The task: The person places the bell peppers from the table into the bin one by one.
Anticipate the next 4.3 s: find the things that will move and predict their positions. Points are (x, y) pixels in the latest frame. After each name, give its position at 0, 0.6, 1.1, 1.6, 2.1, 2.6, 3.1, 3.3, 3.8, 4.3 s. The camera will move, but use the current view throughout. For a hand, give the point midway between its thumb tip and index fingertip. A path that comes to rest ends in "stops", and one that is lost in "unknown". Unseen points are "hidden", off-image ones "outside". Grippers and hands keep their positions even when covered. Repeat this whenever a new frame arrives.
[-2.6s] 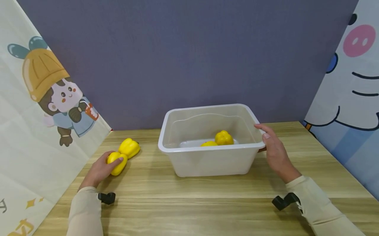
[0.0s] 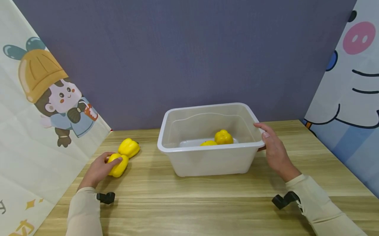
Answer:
yellow bell pepper: (118, 165) (121, 165) (124, 165) (126, 165) (130, 164) (133, 164) (136, 163) (137, 164) (139, 163) (142, 162)
left hand: (117, 157) (120, 158) (124, 158) (128, 158) (132, 156) (135, 155) (138, 155) (139, 155) (141, 155) (144, 154)

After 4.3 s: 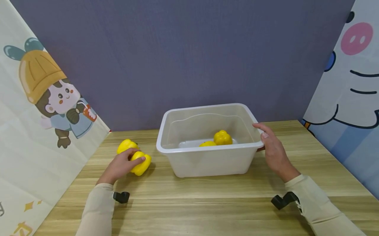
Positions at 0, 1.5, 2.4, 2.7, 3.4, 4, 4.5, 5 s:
yellow bell pepper: (140, 163) (142, 158) (143, 155) (145, 154) (143, 150) (144, 147) (145, 144) (145, 139)
left hand: (143, 155) (145, 150) (146, 148) (146, 147) (145, 142) (145, 139) (147, 136) (147, 132)

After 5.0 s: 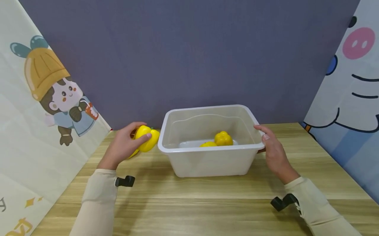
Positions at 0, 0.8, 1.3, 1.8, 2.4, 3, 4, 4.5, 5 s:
yellow bell pepper: (147, 138) (151, 132) (154, 129) (162, 125) (169, 124) (174, 122) (183, 118) (189, 118) (192, 117)
left hand: (149, 131) (154, 124) (159, 121) (167, 117) (174, 117) (179, 114) (190, 111) (196, 112) (199, 111)

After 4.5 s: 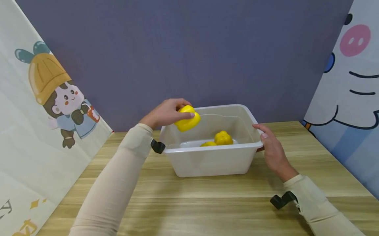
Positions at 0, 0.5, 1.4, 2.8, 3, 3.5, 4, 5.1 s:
yellow bell pepper: (187, 118) (190, 117) (193, 116) (189, 138) stops
left hand: (194, 113) (197, 112) (201, 111) (199, 111) (198, 111) (194, 112) (187, 113) (177, 112)
right hand: (261, 129) (261, 129) (261, 130) (261, 130) (261, 130) (260, 130) (261, 130) (261, 117)

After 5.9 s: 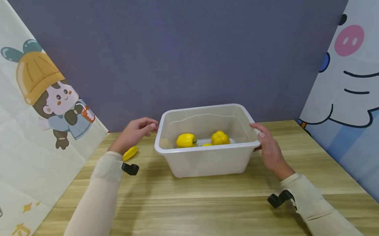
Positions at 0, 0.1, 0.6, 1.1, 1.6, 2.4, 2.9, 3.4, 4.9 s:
left hand: (157, 125) (157, 126) (156, 131) (157, 134) (158, 136) (154, 139) (143, 137) (136, 138) (128, 144)

